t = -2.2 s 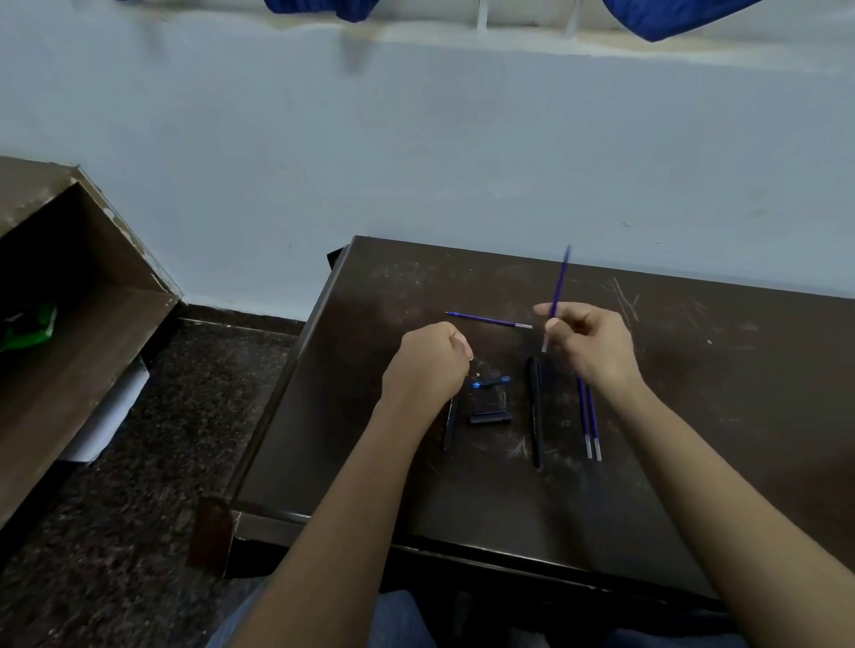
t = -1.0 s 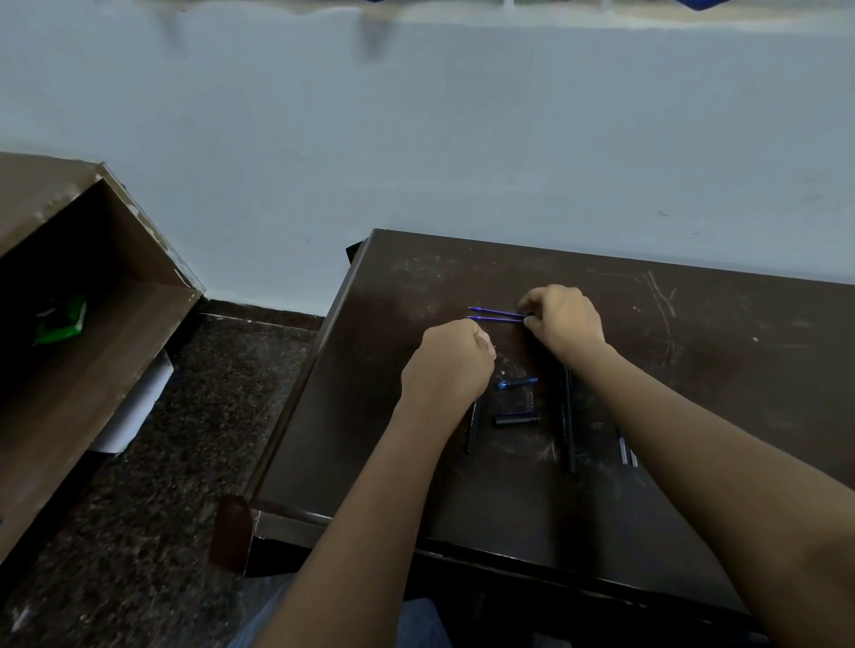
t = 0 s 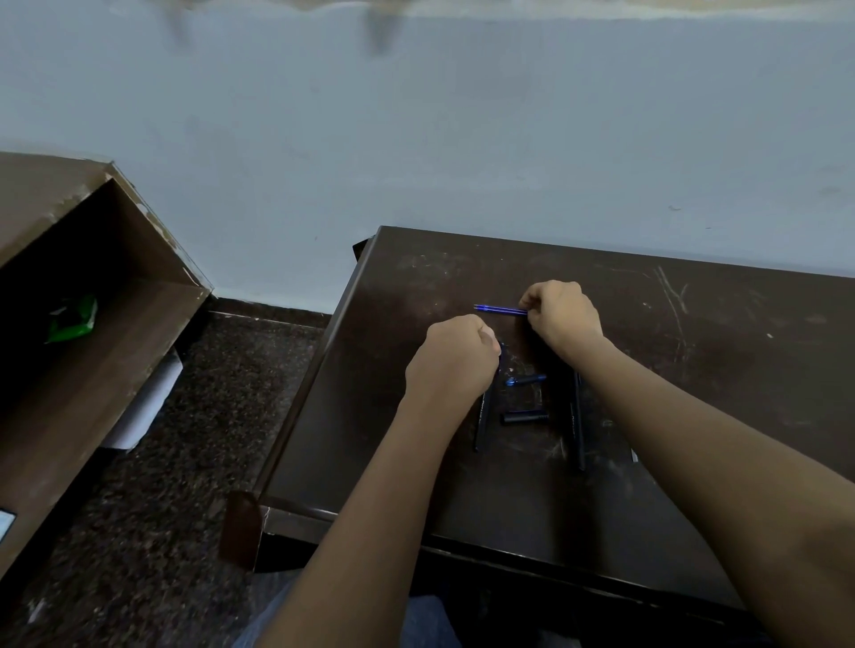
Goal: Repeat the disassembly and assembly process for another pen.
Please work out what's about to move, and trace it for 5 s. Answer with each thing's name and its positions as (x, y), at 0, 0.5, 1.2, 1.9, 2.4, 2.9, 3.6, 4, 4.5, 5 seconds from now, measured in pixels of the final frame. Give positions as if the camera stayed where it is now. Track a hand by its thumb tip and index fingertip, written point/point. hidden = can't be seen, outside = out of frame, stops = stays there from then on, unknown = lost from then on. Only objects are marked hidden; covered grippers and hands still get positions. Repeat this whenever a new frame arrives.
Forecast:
blue ink refill: (512, 313) (518, 318) (534, 320) stops
blue ink refill: (643, 440) (643, 440) (694, 436) (684, 355) (658, 296) (557, 308) (557, 307) (558, 307) hidden hidden
black pen barrel: hidden hidden hidden (500, 335) (499, 332) hidden hidden hidden (499, 315) (514, 310)
black and blue pen tip section: (526, 379) (526, 379) (526, 379) (526, 379) (526, 379) (519, 379) (588, 259) (556, 274) (535, 286) (543, 283)
left hand: (479, 337)/(489, 350) (483, 336)/(493, 344) (507, 335)/(511, 347) (480, 343)/(505, 352) (488, 326)/(514, 342) (479, 320)/(506, 329) (485, 325)/(502, 332) (489, 324)/(504, 330) (496, 313)/(502, 320) (500, 303)/(510, 321)
right hand: (540, 307)/(522, 304) (553, 307)/(543, 293) (620, 389)/(653, 396) (620, 318)/(612, 338) (586, 276)/(577, 273) (542, 373)/(519, 362) (577, 263)/(576, 258) (548, 278)/(546, 274) (529, 289)/(528, 282) (535, 288)/(533, 282)

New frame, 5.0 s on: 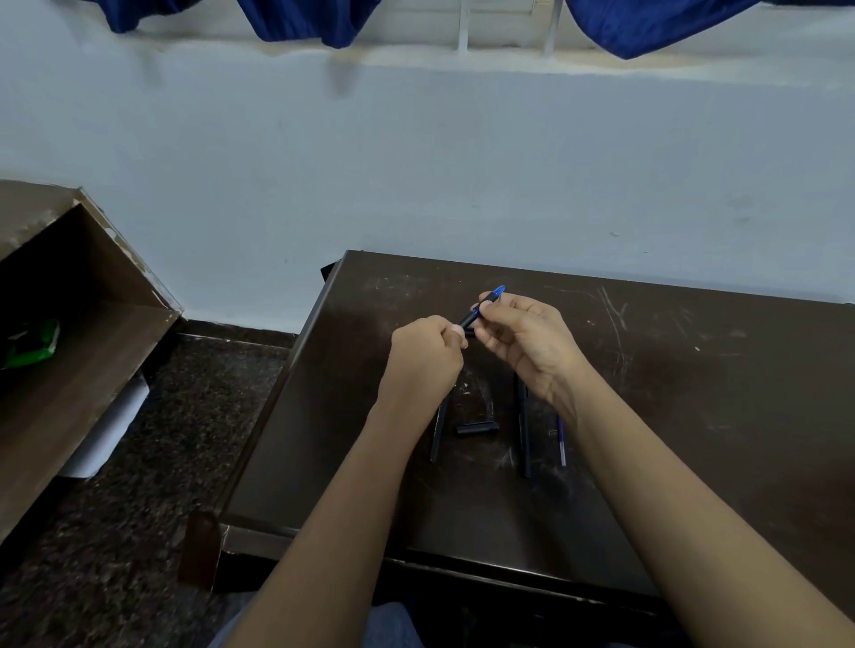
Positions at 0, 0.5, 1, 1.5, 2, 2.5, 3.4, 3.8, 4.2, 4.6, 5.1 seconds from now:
black pen barrel: (460, 329) (462, 332) (478, 314) (485, 319) (474, 323) (472, 318) (463, 326) (443, 330) (447, 329) (461, 340) (463, 345)
black and blue pen tip section: (484, 305) (489, 297) (492, 287) (493, 288) (485, 291) (491, 295) (480, 302) (462, 308) (467, 310) (484, 321) hidden
black pen cap: (477, 428) (477, 428) (477, 428) (477, 428) (477, 428) (477, 428) (477, 428) (473, 429) (503, 328) (523, 307) (484, 335)
left hand: (446, 323)/(457, 339) (469, 323)/(466, 328) (468, 306)/(474, 327) (471, 302)/(480, 328) (464, 307)/(476, 332) (459, 312)/(468, 324) (463, 322)/(466, 335) (436, 327)/(440, 336) (437, 328)/(442, 333) (453, 336)/(455, 335) (457, 339)/(456, 340)
right hand: (478, 308)/(475, 304) (484, 296)/(483, 296) (484, 286)/(484, 288) (481, 285)/(476, 287) (473, 285)/(480, 296) (468, 281)/(488, 307) (470, 293)/(463, 300) (475, 424)/(471, 405) (511, 332)/(502, 328) (534, 307)/(511, 298) (498, 329)/(479, 328)

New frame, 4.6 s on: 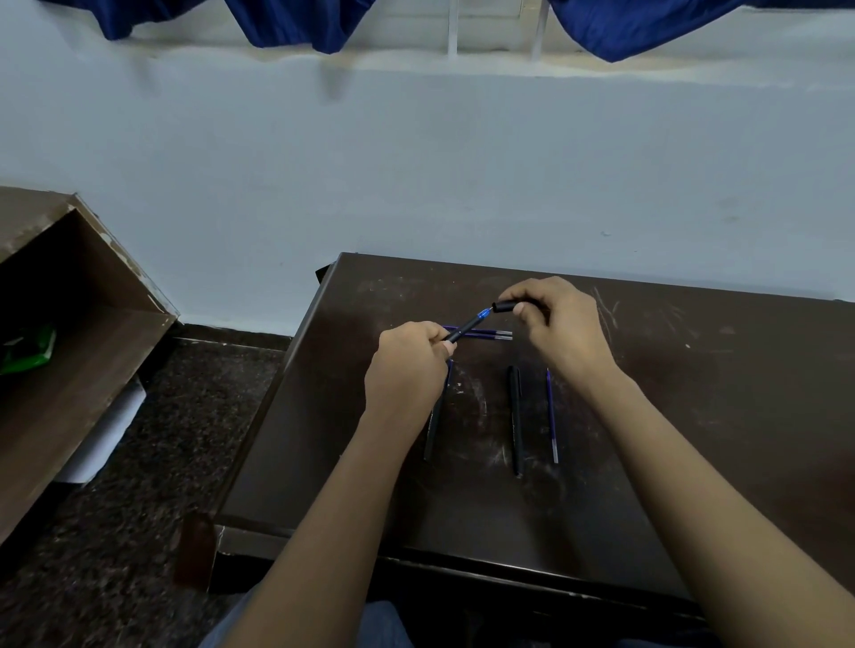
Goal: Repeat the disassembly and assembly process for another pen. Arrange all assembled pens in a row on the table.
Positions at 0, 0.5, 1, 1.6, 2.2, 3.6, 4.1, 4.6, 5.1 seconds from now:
black pen barrel: (452, 339) (454, 344) (469, 366) (493, 377) (509, 393) (499, 424) stops
black pen cap: (512, 306) (474, 333) (482, 356) (491, 365) (504, 374) (500, 379) stops
black pen barrel: (433, 426) (433, 426) (433, 426) (433, 426) (433, 426) (457, 371) (499, 382) (491, 363) (466, 365)
black pen cap: (448, 373) (448, 373) (448, 373) (448, 373) (448, 373) (453, 357) (490, 371) (491, 353) (507, 323)
left hand: (445, 336)/(447, 335) (448, 338)/(448, 339) (463, 363)/(462, 364) (483, 385)/(478, 394) (500, 391)/(486, 379) (442, 389)/(427, 377) (483, 366)/(466, 380) (476, 349)/(473, 357) (462, 347)/(451, 384)
right hand: (524, 306)/(502, 297) (489, 328)/(470, 327) (485, 346)/(468, 339) (520, 398)/(524, 358) (517, 413)/(515, 374) (504, 361)/(521, 359) (472, 334)/(500, 377) (476, 322)/(503, 366) (507, 299)/(516, 332)

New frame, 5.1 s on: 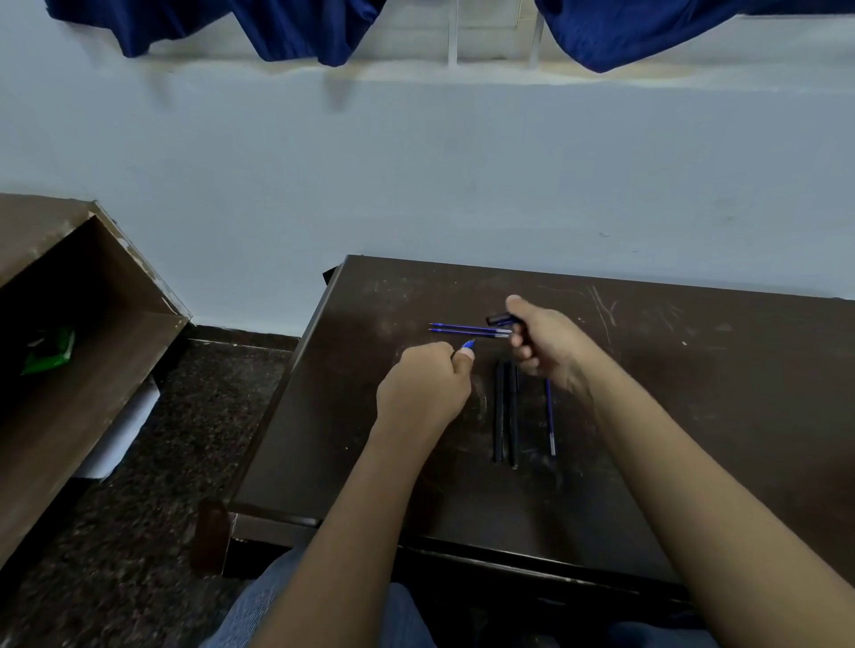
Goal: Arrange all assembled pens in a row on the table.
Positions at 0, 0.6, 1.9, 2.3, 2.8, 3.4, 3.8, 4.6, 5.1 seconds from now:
black pen barrel: (458, 354) (435, 338) (470, 337) (459, 323) (452, 319) hidden hidden (445, 334) hidden
black pen cap: (504, 319) (460, 429) (460, 420) stops
black and blue pen tip section: (468, 346) (446, 321) (500, 290) (466, 298) (466, 305) (465, 315) (462, 318) (462, 319) (506, 306)
left hand: (460, 342)/(450, 377) (431, 332)/(431, 346) (484, 297)/(486, 340) (453, 309)/(469, 335) (445, 321)/(460, 341) (446, 322)/(452, 351) (443, 326)/(448, 351) (444, 328)/(451, 340) (427, 335)/(442, 345)
right hand: (504, 297)/(512, 328) (464, 430)/(462, 420) (486, 276)/(494, 331) (467, 302)/(468, 325) (462, 312)/(457, 333) (456, 315)/(447, 314) (454, 322)/(444, 315) (459, 327)/(451, 308) (506, 312)/(503, 294)

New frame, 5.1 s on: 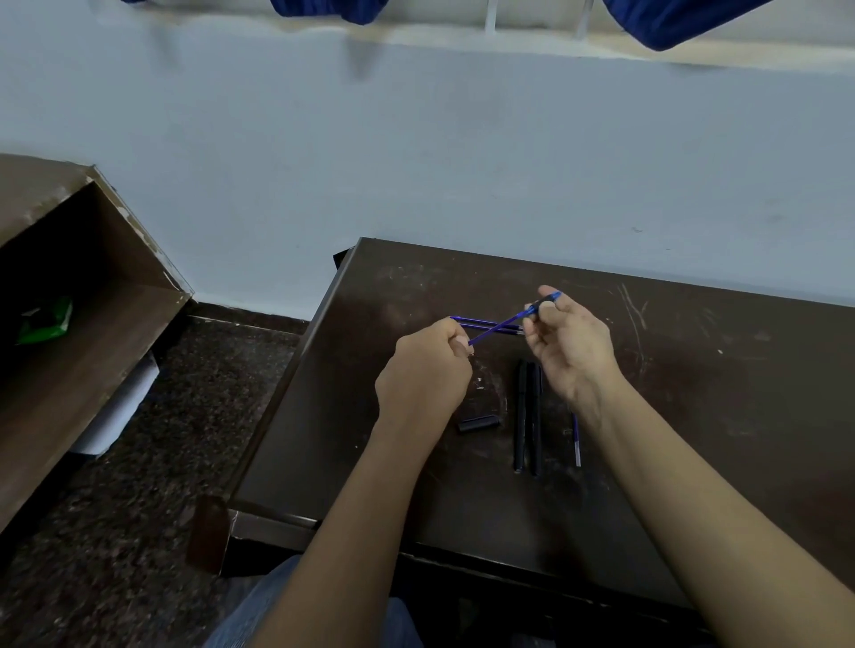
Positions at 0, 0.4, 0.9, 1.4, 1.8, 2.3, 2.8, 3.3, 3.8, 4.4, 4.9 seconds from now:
blue ink refill: (494, 329) (470, 312) (448, 315) (472, 262) (462, 342) (462, 336) (463, 330) (464, 328) (462, 325) (465, 325) (503, 334)
black and blue pen tip section: (540, 305) (474, 379) (484, 413) stops
left hand: (453, 332)/(468, 344) (437, 324)/(452, 334) (436, 325)/(447, 336) (440, 338)/(452, 341) (444, 335)/(453, 343) (441, 337)/(450, 345) (439, 338)/(450, 345) (440, 339)/(448, 344) (439, 339)/(448, 345) (439, 341)/(447, 346) (464, 337)/(465, 342)
right hand: (536, 311)/(534, 290) (492, 378)/(473, 377) (469, 352)/(455, 359) (493, 269)/(479, 262) (496, 339)/(488, 339) (501, 330)/(491, 332) (506, 323)/(496, 329) (501, 319)/(496, 310) (502, 316)/(497, 314) (504, 317)/(498, 310) (556, 351)/(580, 345)

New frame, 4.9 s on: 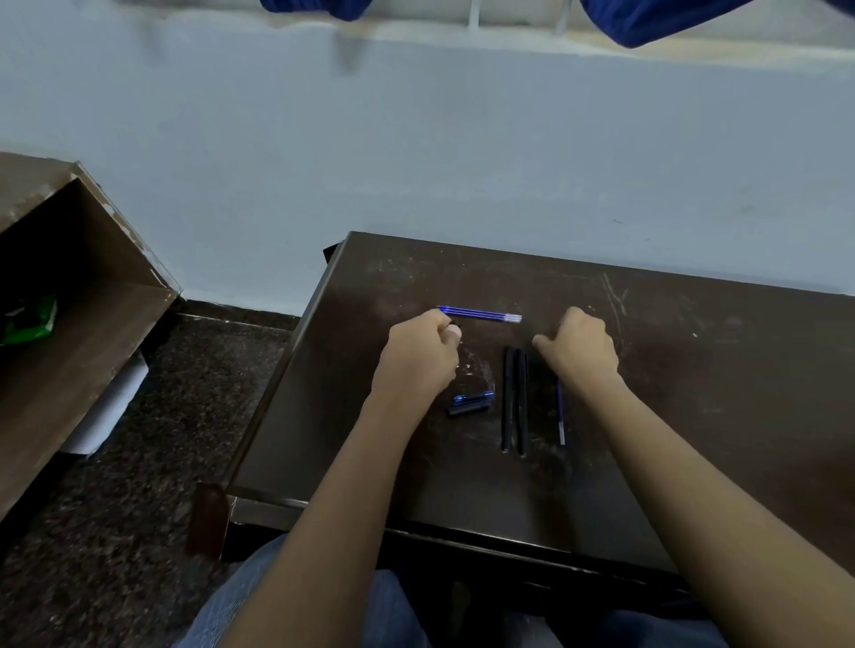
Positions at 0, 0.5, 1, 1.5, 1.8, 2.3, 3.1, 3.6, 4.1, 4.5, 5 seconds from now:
blue ink refill: (560, 408) (560, 401) (602, 285) (549, 283) (492, 286) (482, 284) (496, 291) (505, 302) (498, 302) (501, 303) hidden
black pen barrel: hidden (464, 337) (470, 324) (467, 328) (461, 314) (461, 311) (461, 316) (465, 323) (462, 323) (465, 324) (474, 329)
black and blue pen tip section: (473, 397) (473, 397) (473, 397) (473, 397) (473, 397) (464, 398) (516, 316) (543, 286) (532, 286) (531, 286) (505, 304)
left hand: (453, 323)/(454, 329) (455, 336)/(466, 338) (453, 324)/(473, 323) (454, 326)/(475, 330) (448, 319)/(474, 319) (447, 312)/(472, 317) (444, 315)/(467, 318) (448, 319)/(469, 319) (446, 319)/(461, 314) (455, 318)/(468, 317) (462, 318)/(479, 342)
right hand: (541, 337)/(564, 331) (558, 399)/(559, 396) (571, 293)/(568, 293) (523, 300)/(520, 290) (482, 322)/(475, 314) (479, 396)/(459, 376) (516, 312)/(507, 303) (541, 285)/(549, 275) (530, 287)/(535, 275) (531, 287)/(534, 274) (508, 303)/(506, 293)

